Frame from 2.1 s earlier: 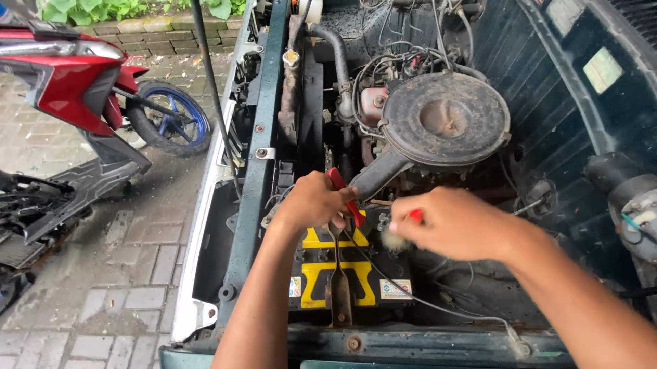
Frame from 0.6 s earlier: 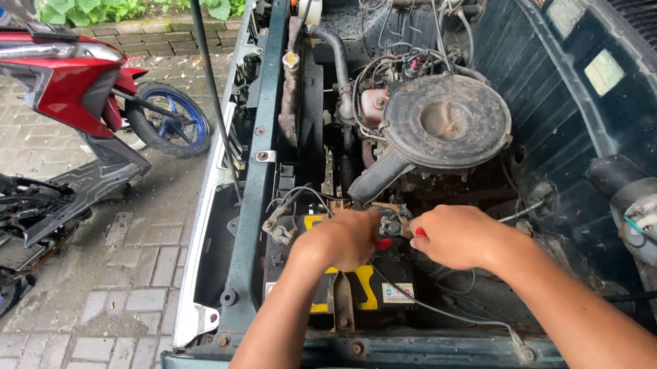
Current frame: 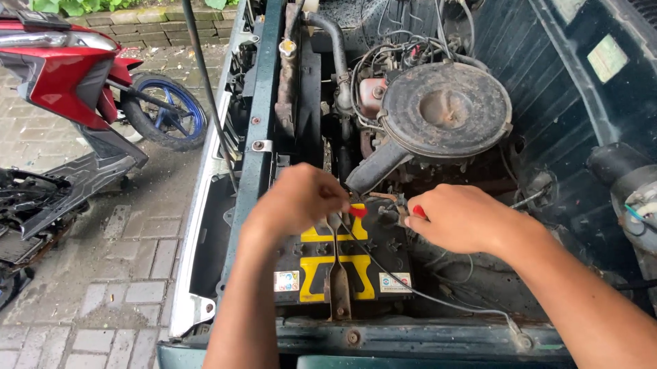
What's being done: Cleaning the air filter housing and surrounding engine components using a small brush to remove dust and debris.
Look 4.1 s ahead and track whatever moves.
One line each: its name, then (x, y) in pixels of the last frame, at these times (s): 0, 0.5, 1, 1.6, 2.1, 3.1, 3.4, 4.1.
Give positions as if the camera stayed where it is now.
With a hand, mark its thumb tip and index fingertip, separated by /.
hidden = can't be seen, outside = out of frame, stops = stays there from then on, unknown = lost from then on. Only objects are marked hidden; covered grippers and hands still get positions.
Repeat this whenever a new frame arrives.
flat red brush with dark bristles: (352, 210) (367, 173) (393, 183) (379, 188) (374, 173) (397, 206) (365, 169) (354, 182)
round pale-bristled brush with red-tipped handle: (414, 213) (407, 217) (408, 221) (409, 224) (409, 226) (410, 226) (416, 217) (411, 203)
left hand: (341, 205)/(346, 204) (378, 169)/(380, 159) (399, 193)/(391, 192) (393, 179)/(388, 187) (381, 182)/(375, 184) (400, 217)/(408, 214) (382, 181)/(386, 173) (365, 175)/(367, 164)
right hand: (414, 211)/(441, 228) (403, 221)/(430, 238) (407, 225)/(433, 243) (409, 228)/(433, 244) (409, 227)/(432, 246) (408, 234)/(434, 252) (415, 220)/(441, 241) (407, 204)/(435, 225)

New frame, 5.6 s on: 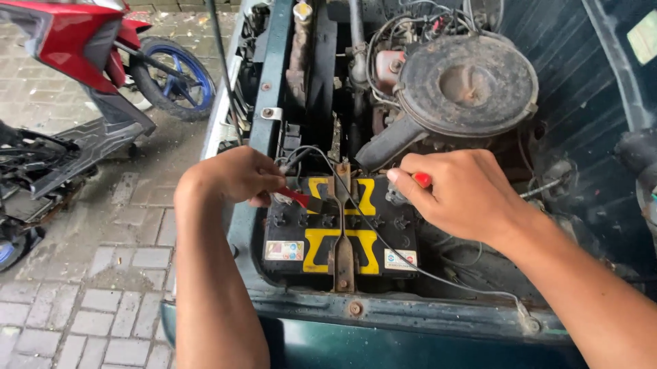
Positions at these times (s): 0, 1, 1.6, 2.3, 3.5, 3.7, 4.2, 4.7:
flat red brush with dark bristles: (289, 194) (299, 200) (312, 203) (300, 196) (289, 171) (283, 190) (312, 223) (292, 194)
round pale-bristled brush with red-tipped handle: (413, 181) (406, 178) (400, 181) (412, 164) (374, 218) (380, 213) (385, 222) (377, 240)
left hand: (282, 183)/(282, 184) (292, 191)/(290, 197) (309, 198)/(307, 205) (295, 188)/(292, 189) (288, 162)/(280, 158) (281, 182)/(275, 177) (320, 217)/(316, 211) (297, 187)/(294, 190)
right hand: (397, 168)/(428, 198) (393, 172)/(417, 197) (392, 185)/(400, 203) (411, 163)/(398, 173) (374, 214)/(374, 235) (381, 211)/(390, 237) (384, 217)/(380, 246) (367, 247)/(372, 271)

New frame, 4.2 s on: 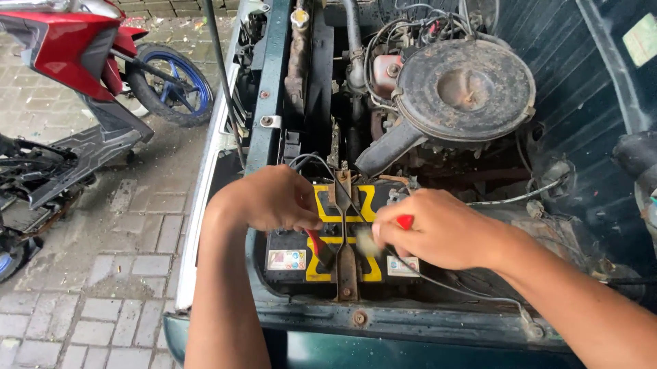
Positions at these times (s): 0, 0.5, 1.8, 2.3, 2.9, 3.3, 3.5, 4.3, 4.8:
flat red brush with dark bristles: (311, 234) (290, 206) (308, 146) (312, 142) (315, 142) (313, 142) (316, 145) (308, 142) (306, 136)
round pale-bristled brush with red-tipped handle: (385, 232) (377, 250) (329, 273) (314, 249) (297, 261) (300, 256) (300, 245) (299, 240) (300, 260)
left hand: (319, 228)/(315, 222) (295, 199)/(292, 202) (310, 126)/(299, 144) (312, 126)/(305, 134) (315, 124)/(308, 134) (315, 127)/(307, 134) (315, 127)/(307, 135) (308, 124)/(297, 141) (307, 119)/(296, 140)
right hand: (383, 228)/(380, 256) (367, 259)/(373, 282) (337, 284)/(331, 301) (302, 239)/(326, 263) (288, 254)/(297, 274) (290, 251)/(287, 259) (294, 244)/(294, 257) (297, 240)/(315, 254) (289, 251)/(319, 259)

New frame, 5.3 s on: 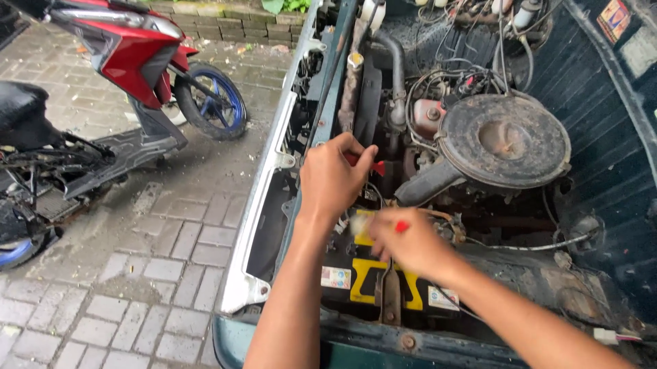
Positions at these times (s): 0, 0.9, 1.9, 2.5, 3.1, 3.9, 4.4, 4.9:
round pale-bristled brush with red-tipped handle: (380, 225) (371, 228) (376, 230) (386, 217) (386, 218) (376, 235) (381, 233) (389, 204)
left hand: (373, 153)/(365, 158) (374, 148)/(364, 157) (390, 158)/(377, 164) (385, 161)/(376, 164) (386, 162)/(375, 165) (387, 160)/(375, 163) (378, 152)/(364, 150) (375, 154)/(363, 154)
right hand: (373, 225)/(366, 237) (364, 230)/(358, 224) (372, 237)/(360, 242) (390, 223)/(379, 227) (391, 226)/(380, 230) (378, 238)/(363, 247) (388, 229)/(373, 232) (388, 214)/(374, 205)

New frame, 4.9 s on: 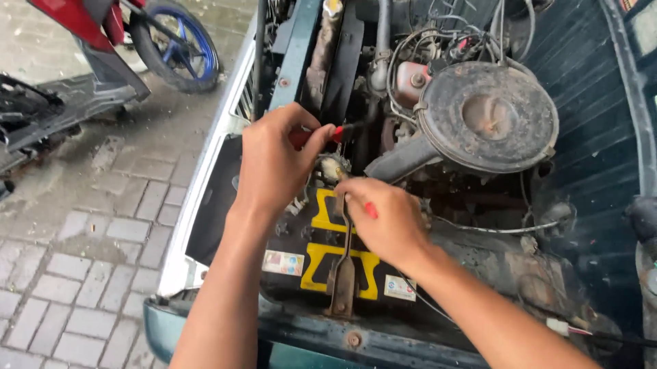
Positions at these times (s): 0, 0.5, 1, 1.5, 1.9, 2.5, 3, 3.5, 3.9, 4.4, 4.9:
flat red brush with dark bristles: (328, 134) (326, 132) (310, 113) (322, 121) (323, 121) (322, 121) (322, 120) (316, 118) (325, 122) stops
round pale-bristled brush with red-tipped handle: (351, 189) (338, 197) (320, 216) (300, 236) (311, 222) (305, 208) (324, 193) (324, 206) (281, 250) (283, 260) (275, 276)
left hand: (335, 130)/(320, 130) (332, 129)/(317, 128) (314, 109)/(298, 114) (330, 119)/(312, 121) (328, 117)/(310, 119) (325, 117)/(310, 121) (325, 116)/(310, 120) (318, 110)/(304, 117) (330, 118)/(316, 121) (324, 116)/(310, 128) (328, 122)/(312, 131)
right hand: (348, 199)/(333, 189) (333, 210)/(323, 197) (325, 221)/(301, 214) (295, 243)/(294, 242) (307, 233)/(297, 232) (301, 213)/(297, 217) (325, 201)/(318, 208) (326, 204)/(322, 218) (280, 253)/(283, 265) (280, 270)/(278, 274) (271, 285)/(284, 297)

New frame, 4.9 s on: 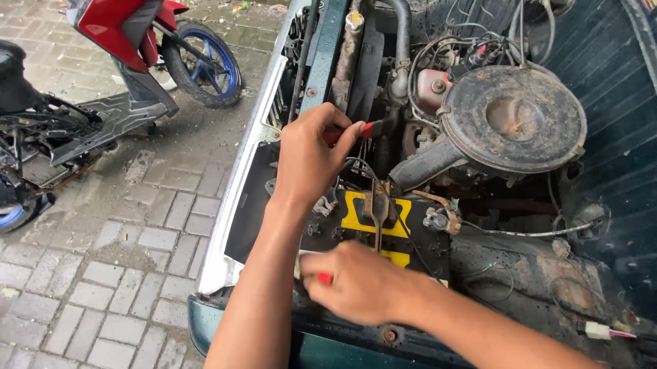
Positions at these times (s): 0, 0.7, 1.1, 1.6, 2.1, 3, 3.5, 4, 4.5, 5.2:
round pale-bristled brush with red-tipped handle: (312, 273) (322, 255) (318, 259) (316, 256) (321, 247) (337, 263) (339, 263) (359, 230) (340, 266) (343, 266)
left hand: (361, 127)/(346, 135) (361, 127)/(347, 131) (360, 129)/(346, 135) (361, 128)/(346, 134) (363, 130)/(346, 137) (360, 128)/(346, 130) (359, 130)/(347, 131) (360, 130)/(344, 137) (357, 130)/(345, 130) (362, 142)/(348, 140)
right hand: (309, 281)/(320, 293) (325, 256)/(318, 270) (314, 261)/(320, 277) (309, 261)/(300, 272) (325, 246)/(328, 262) (335, 253)/(346, 276) (337, 258)/(363, 276) (359, 230)/(365, 245) (336, 263)/(346, 286) (342, 265)/(342, 282)

